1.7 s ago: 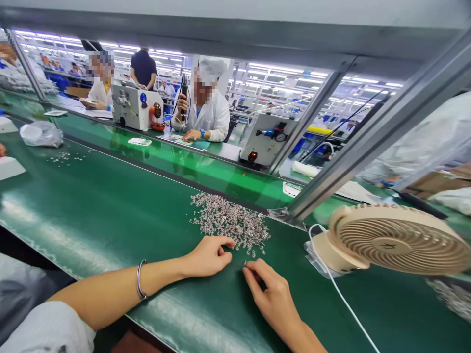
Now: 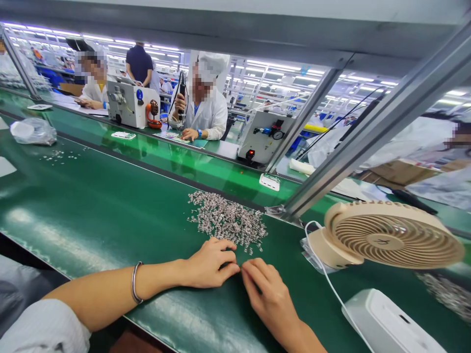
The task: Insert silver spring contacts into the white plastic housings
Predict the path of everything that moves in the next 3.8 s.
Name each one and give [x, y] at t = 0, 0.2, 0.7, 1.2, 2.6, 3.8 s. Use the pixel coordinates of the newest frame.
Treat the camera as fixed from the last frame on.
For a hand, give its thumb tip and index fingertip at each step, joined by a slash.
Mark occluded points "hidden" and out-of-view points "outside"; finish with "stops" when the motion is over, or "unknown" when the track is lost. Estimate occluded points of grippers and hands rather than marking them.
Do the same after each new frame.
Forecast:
white plastic housing: [390, 327] [390, 327] [404, 327] [408, 345] [268, 306] [269, 323]
small silver spring contact: [272, 255] [280, 252] hidden hidden hidden [289, 326]
left hand: [239, 268]/[235, 271] [239, 271]/[235, 270] [236, 267]/[231, 265] [235, 266]/[230, 266] [247, 287]/[254, 262] outside
right hand: [251, 269]/[244, 272] [285, 254]/[280, 255] [358, 309]/[351, 307] [375, 308]/[367, 306] outside [311, 345]/[299, 348]

